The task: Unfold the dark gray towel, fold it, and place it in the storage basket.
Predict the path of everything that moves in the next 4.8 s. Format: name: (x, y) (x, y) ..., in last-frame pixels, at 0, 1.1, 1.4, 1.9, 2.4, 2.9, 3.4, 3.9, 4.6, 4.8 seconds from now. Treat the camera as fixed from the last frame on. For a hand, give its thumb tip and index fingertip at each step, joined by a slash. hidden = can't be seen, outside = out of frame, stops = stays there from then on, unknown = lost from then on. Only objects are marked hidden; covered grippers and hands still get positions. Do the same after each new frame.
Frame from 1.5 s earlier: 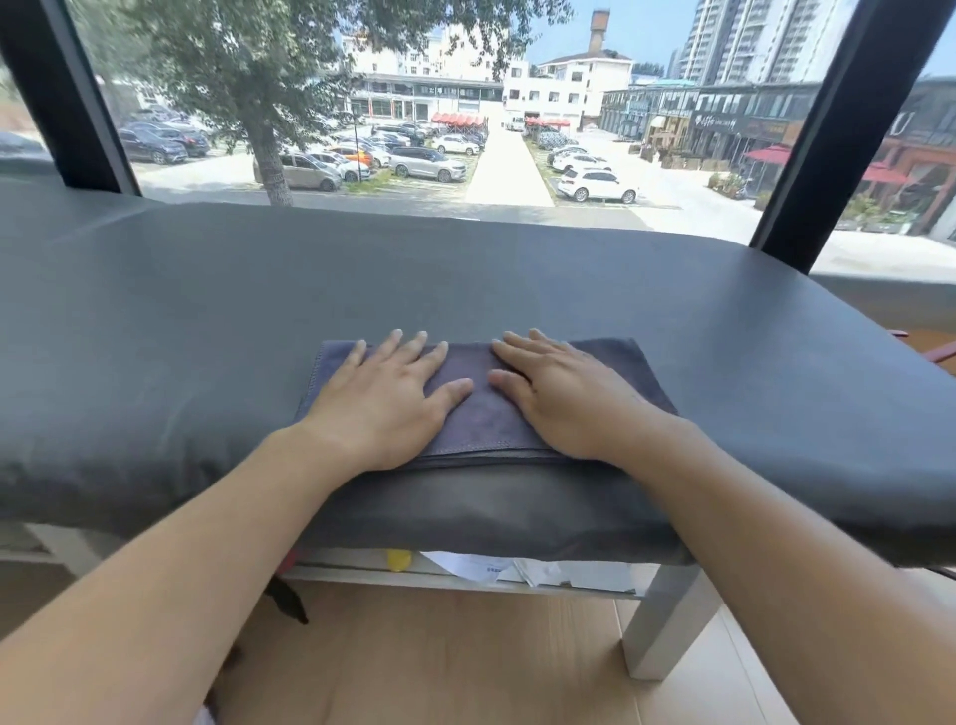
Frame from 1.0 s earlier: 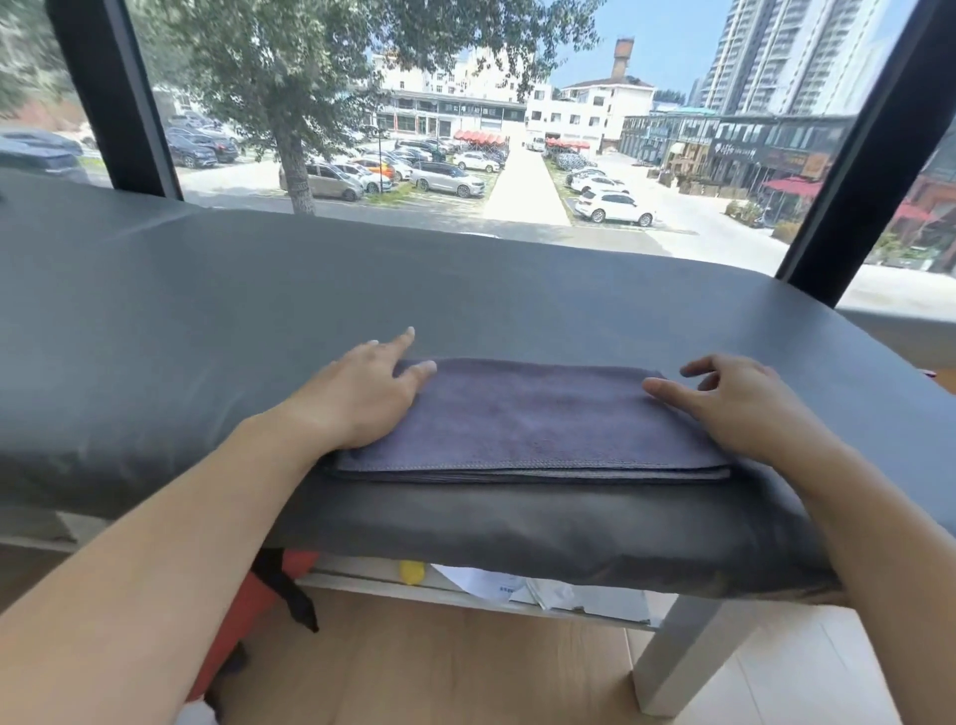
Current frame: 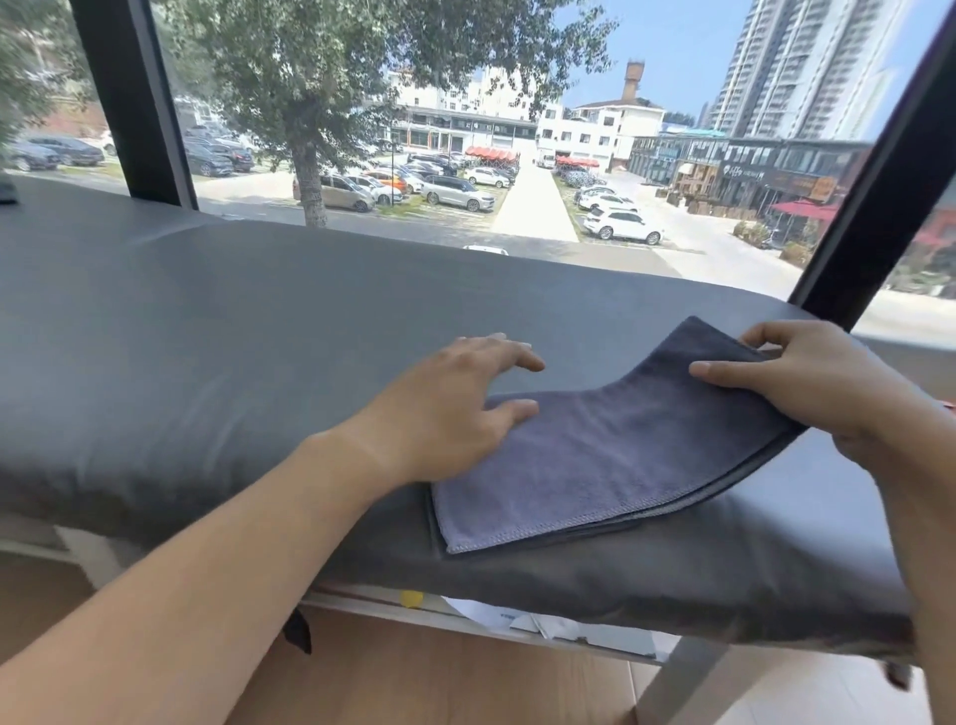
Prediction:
dark purple-gray towel: (612, 456) (497, 458) (512, 449) (517, 469) (517, 469) (535, 487) (525, 451) (530, 449) (537, 486) (537, 490)
left hand: (536, 398)/(549, 356) (448, 375)/(431, 397) (430, 387)/(423, 394) (434, 371)/(444, 349) (544, 477)/(492, 392) (544, 444)/(476, 404) (474, 407)/(475, 384) (443, 429)/(444, 417) (486, 489)/(482, 434) (491, 493)/(501, 464)
right hand: (682, 373)/(717, 376) (415, 480)/(437, 414) (432, 516)/(426, 480) (532, 364)/(512, 356) (524, 437)/(509, 392) (559, 468)/(609, 472) (572, 442)/(559, 405) (592, 427)/(579, 409) (583, 485)/(608, 468) (584, 495)/(573, 445)

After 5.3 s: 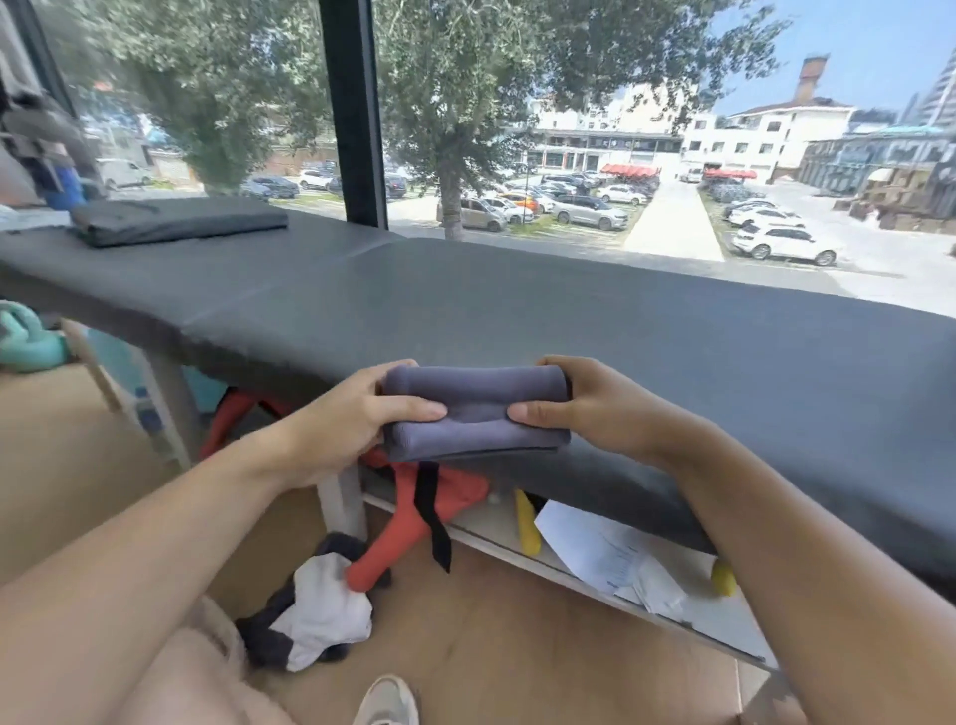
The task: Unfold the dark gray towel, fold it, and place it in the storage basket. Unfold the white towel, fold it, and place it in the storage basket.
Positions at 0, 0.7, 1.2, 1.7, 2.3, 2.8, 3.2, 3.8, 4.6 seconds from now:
dark purple-gray towel: (476, 411) (157, 539) (87, 583) (100, 628) (131, 648) (119, 657) (132, 653) (132, 653) hidden
white towel: (324, 610) (324, 610) (324, 610) (324, 610) (324, 610) (324, 610) (324, 610) (324, 610) (289, 600)
left hand: (449, 416)/(446, 414) (190, 545)/(188, 530) (103, 577)/(104, 568) (58, 643)/(48, 627) (68, 672)/(79, 664) (108, 684)/(102, 668) (132, 685)/(107, 661) (199, 642)/(179, 622) (259, 570)/(272, 539)
right hand: (509, 407)/(523, 404) (152, 512)/(187, 469) (131, 594)/(138, 580) (131, 613)/(120, 616) (160, 615)/(152, 616) (153, 633)/(147, 631) (154, 664)/(144, 629) (273, 550)/(251, 557) (266, 567)/(260, 546)

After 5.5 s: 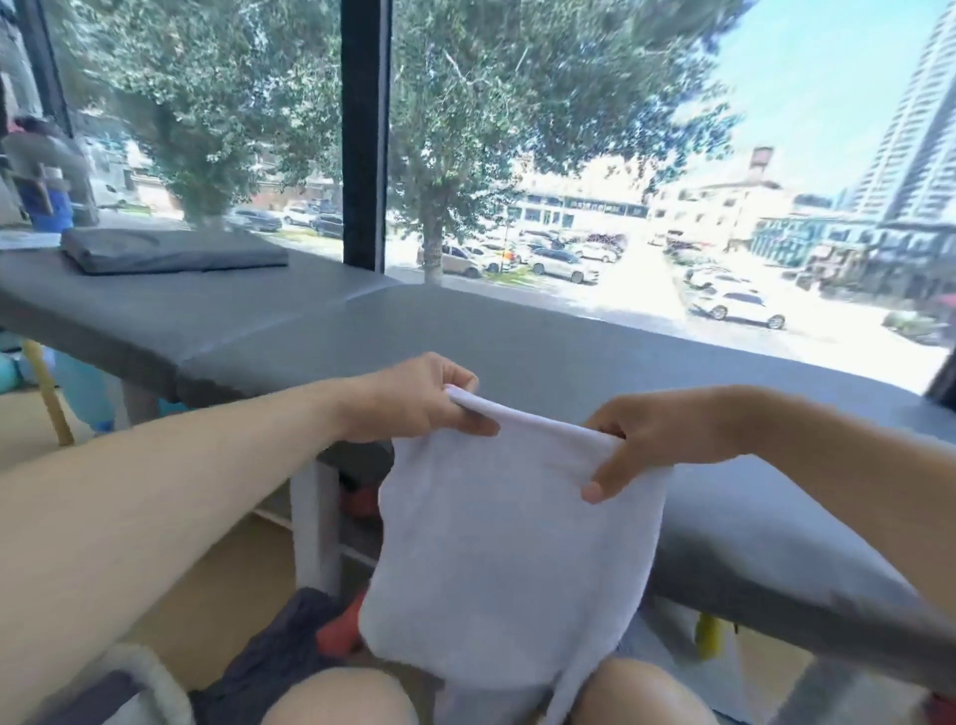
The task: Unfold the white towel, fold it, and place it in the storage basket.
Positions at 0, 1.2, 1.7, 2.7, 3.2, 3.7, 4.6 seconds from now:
white towel: (511, 553) (642, 389) (636, 353) (606, 452) stops
left hand: (498, 431)/(444, 407) (467, 268)/(469, 280) (449, 280)/(446, 276) (485, 364)/(461, 349) (505, 363)/(474, 350) (564, 376)/(545, 362) (947, 554)/(912, 508)
right hand: (585, 499)/(588, 486) (853, 322)/(863, 324) (875, 360)/(880, 360) (658, 396)/(652, 384) (559, 394)/(567, 375) (576, 391)/(587, 374) (812, 442)/(811, 429)

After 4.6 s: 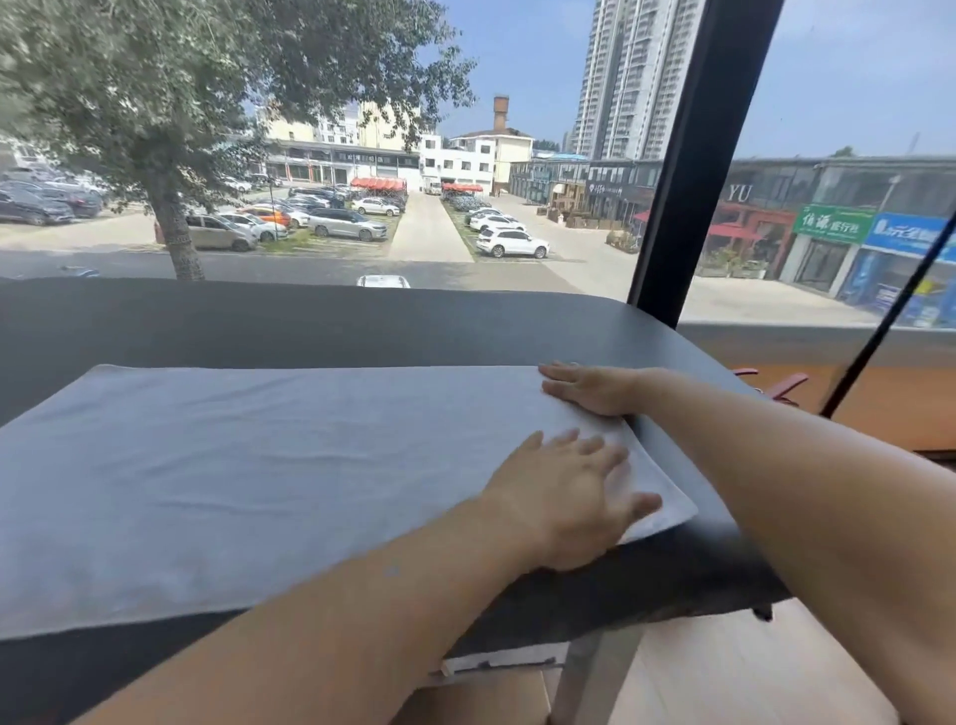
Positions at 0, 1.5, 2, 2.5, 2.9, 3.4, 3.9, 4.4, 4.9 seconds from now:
white towel: (321, 471) (443, 459) (331, 494) (347, 485) (332, 486) (309, 487) (296, 494) (287, 482) (327, 458)
left hand: (651, 491)/(621, 439) (319, 405)/(327, 454) (86, 516)/(54, 519) (147, 488)/(98, 536) (102, 499)/(55, 529) (29, 455)/outside outside outside (267, 641)/(293, 494)
right hand: (543, 384)/(544, 366) (403, 249)/(402, 255) (258, 343)/(271, 350) (286, 365)/(285, 370) (252, 369)/(260, 375) (220, 342)/(247, 354) (226, 361)/(253, 368) (223, 362)/(247, 360) (406, 361)/(441, 378)

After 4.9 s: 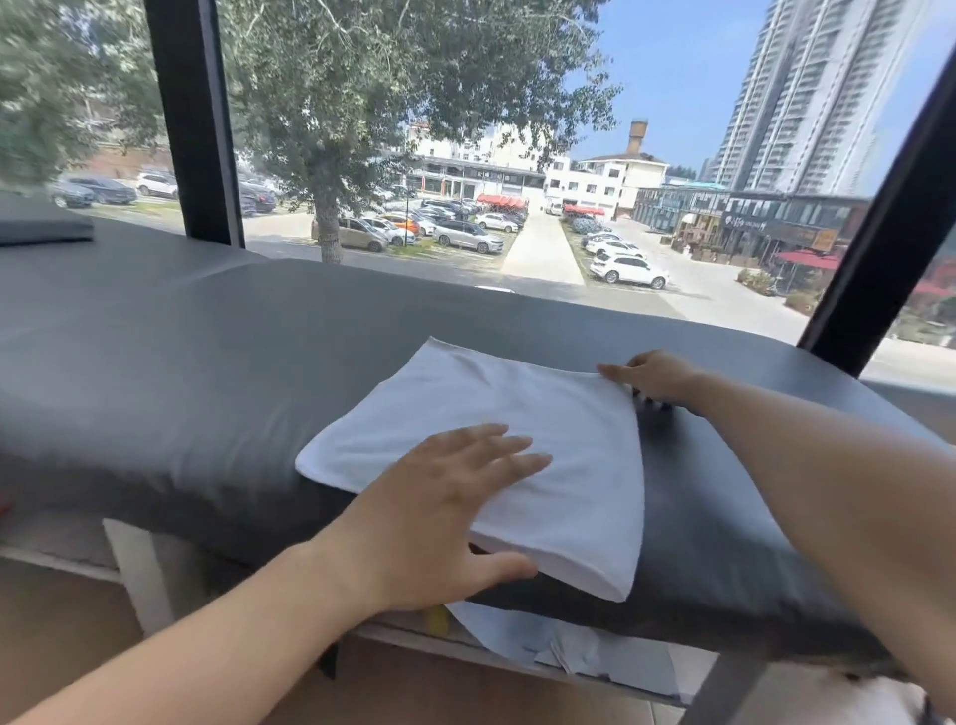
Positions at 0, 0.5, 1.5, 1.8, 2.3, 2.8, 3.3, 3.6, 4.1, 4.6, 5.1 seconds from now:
white towel: (508, 441) (510, 445) (582, 462) (542, 481) (525, 482) (541, 469) (541, 469) (541, 469) (560, 435) (575, 437) (574, 478)
left hand: (540, 565)/(556, 455) (608, 594)/(609, 525) (564, 477)/(579, 530) (455, 504)/(471, 578) (446, 535)/(411, 590) (618, 486)/(618, 427) (619, 652)/(654, 506) (608, 629)/(637, 521) (601, 489)/(593, 433) (523, 455)/(534, 427) (478, 473)/(512, 440)
right hand: (598, 367)/(625, 388) (611, 380)/(633, 387) (588, 315)/(598, 300) (517, 342)/(520, 334) (487, 333)/(496, 340) (504, 376)/(499, 367) (500, 377)/(502, 358) (549, 362)/(582, 380) (563, 352)/(564, 359) (592, 374)/(563, 355) (598, 537)/(579, 510)

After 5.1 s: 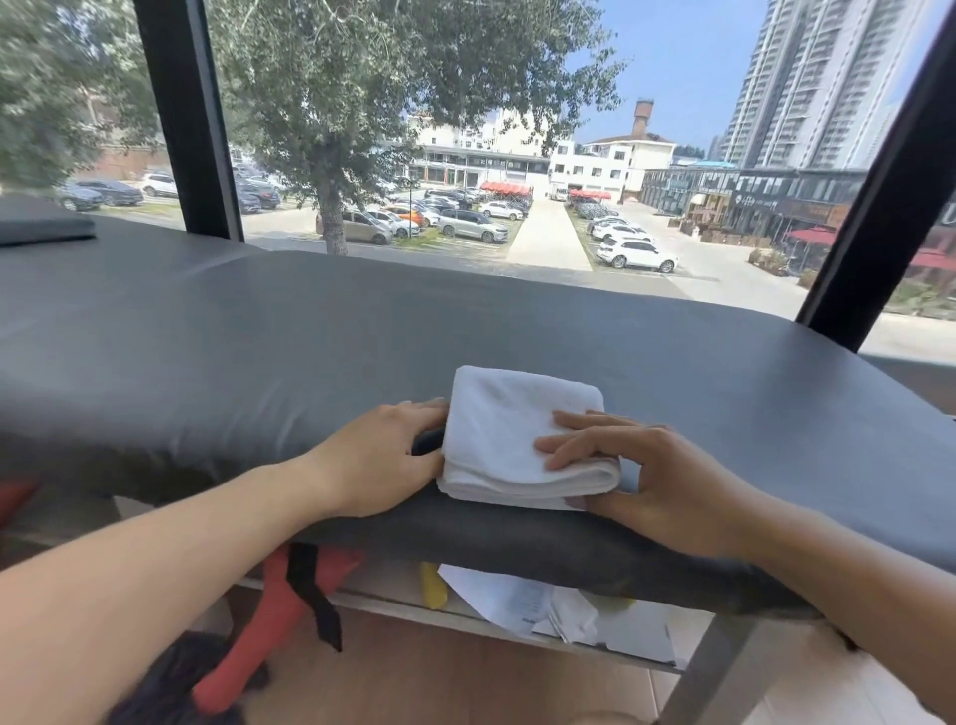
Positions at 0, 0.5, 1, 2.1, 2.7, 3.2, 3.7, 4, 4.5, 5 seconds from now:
white towel: (526, 433) (532, 438) (537, 436) (539, 438) (543, 418) (551, 422) (544, 425) (542, 425) (532, 436) (539, 444)
left hand: (456, 442)/(490, 411) (506, 516)/(520, 412) (507, 472)/(518, 407) (456, 465)/(497, 430) (510, 464)/(513, 432) (505, 381)/(456, 420) (513, 392)/(477, 416) (499, 424)/(473, 398) (515, 454)/(495, 437) (500, 439)/(494, 394)
right hand: (568, 498)/(549, 473) (567, 513)/(542, 423) (576, 476)/(555, 430) (584, 474)/(570, 453) (583, 414)/(589, 424) (585, 390)/(579, 399) (561, 394)/(593, 428) (575, 416)/(579, 397) (561, 456)/(562, 438) (558, 447)/(554, 422)

